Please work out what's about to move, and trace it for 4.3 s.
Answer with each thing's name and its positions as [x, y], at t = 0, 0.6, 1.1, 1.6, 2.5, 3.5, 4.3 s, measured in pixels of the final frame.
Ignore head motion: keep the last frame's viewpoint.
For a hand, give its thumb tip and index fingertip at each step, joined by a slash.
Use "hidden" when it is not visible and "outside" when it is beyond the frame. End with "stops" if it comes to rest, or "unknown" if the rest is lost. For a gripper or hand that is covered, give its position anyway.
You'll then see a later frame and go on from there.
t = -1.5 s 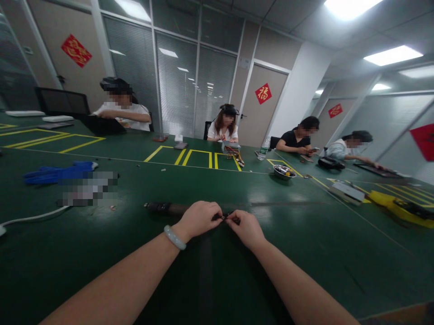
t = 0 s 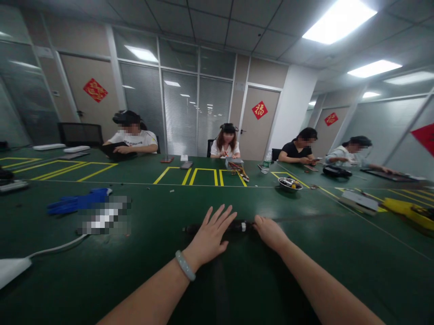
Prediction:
black corded electric screwdriver: [218, 228] [315, 229] [315, 228] [315, 228] [315, 228] [312, 228] [283, 221]
left hand: [226, 240]/[238, 214] [227, 242]/[230, 219] [227, 241]/[227, 224] [225, 242]/[229, 225] [223, 242]/[228, 225] [231, 240]/[228, 224] [234, 243]/[235, 217]
right hand: [256, 225]/[255, 226] [364, 246]/[362, 258] [295, 228]/[296, 216] [217, 245]/[216, 224] [221, 244]/[218, 224] [340, 234]/[345, 229] [307, 223]/[300, 224]

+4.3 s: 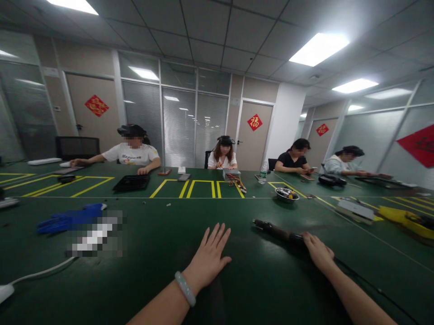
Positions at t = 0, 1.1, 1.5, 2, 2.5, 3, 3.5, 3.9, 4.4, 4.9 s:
black corded electric screwdriver: [281, 234] [191, 244] [190, 245] [194, 246] stops
left hand: [232, 260]/[233, 231] [225, 250]/[227, 245] [221, 250]/[223, 245] [224, 254]/[225, 249] [225, 253]/[226, 252] [226, 253]/[227, 252] [225, 253]/[226, 252] [226, 252]/[228, 250] stops
right hand: [305, 235]/[300, 236] [253, 247]/[250, 245] [241, 249]/[240, 250] [239, 255]/[239, 256] [236, 253]/[236, 255] [234, 253]/[234, 254] [233, 253]/[233, 255] [232, 250]/[232, 252] stops

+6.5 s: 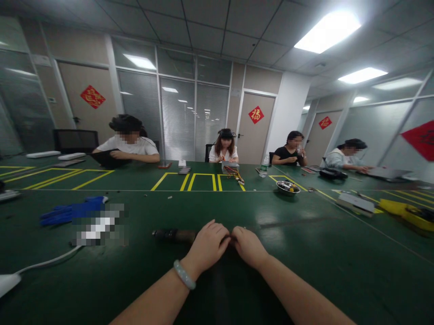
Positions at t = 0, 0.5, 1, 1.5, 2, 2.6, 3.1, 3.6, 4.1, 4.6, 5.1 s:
black corded electric screwdriver: [193, 237] [276, 230] [295, 231] [321, 233] [321, 233] [321, 233] [322, 232] [313, 230] [226, 233] [200, 237] [198, 236]
left hand: [229, 239]/[230, 239] [227, 241]/[230, 233] [230, 250]/[227, 230] [227, 245]/[228, 231] [226, 245]/[228, 230] [228, 245]/[228, 231] [228, 245]/[228, 231] [229, 247]/[228, 229] [235, 251]/[242, 225] [228, 244]/[232, 227] [225, 244]/[229, 229]
right hand: [235, 239]/[232, 240] [315, 240]/[315, 242] unknown

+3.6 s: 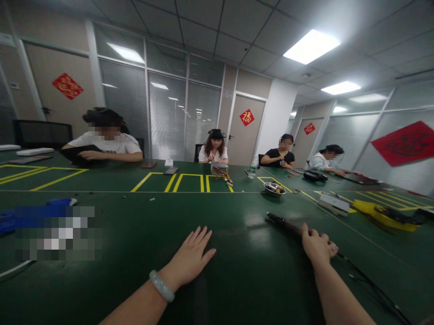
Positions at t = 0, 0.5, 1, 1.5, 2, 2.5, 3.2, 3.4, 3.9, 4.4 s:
black corded electric screwdriver: [296, 230] [209, 238] [181, 242] stops
left hand: [213, 251]/[213, 232] [219, 256]/[227, 228] [212, 248]/[217, 230] [209, 248]/[213, 232] [215, 247]/[216, 242] stops

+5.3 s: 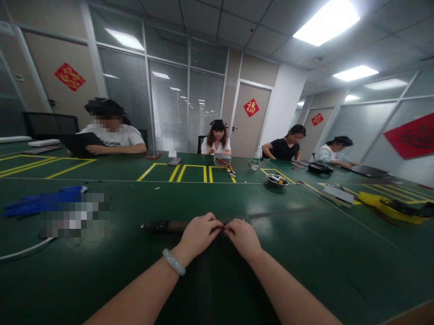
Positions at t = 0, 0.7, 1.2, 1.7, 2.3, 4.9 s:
black corded electric screwdriver: [184, 227] [184, 228] [183, 226] [187, 225] [293, 220] [178, 233]
left hand: [221, 230]/[223, 227] [219, 227]/[221, 227] [218, 227]/[219, 226] [216, 228]/[221, 220] [216, 232]/[213, 216] [216, 238]/[218, 208]
right hand: [227, 230]/[225, 231] [226, 230]/[225, 230] [225, 227]/[224, 228] [231, 223]/[230, 224] [336, 237]/[331, 238] [212, 227]/[211, 215]

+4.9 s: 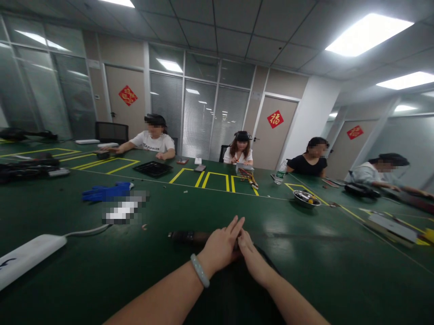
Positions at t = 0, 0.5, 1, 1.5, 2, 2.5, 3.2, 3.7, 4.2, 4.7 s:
left hand: [242, 251]/[246, 220] [242, 241]/[242, 235] [242, 247]/[242, 242] [240, 246]/[241, 243] [242, 245]/[242, 241] [241, 244]/[244, 243] [240, 242]/[242, 242] [239, 242]/[241, 241] [239, 247]/[241, 247] [241, 246]/[241, 241]
right hand: [240, 239]/[237, 226] [267, 250]/[270, 254] [262, 240]/[262, 244] [262, 254]/[261, 254] [259, 253]/[257, 253] [253, 249]/[250, 248] [248, 244]/[245, 244] [249, 246]/[246, 246] [255, 252]/[253, 251] [256, 248]/[255, 251]

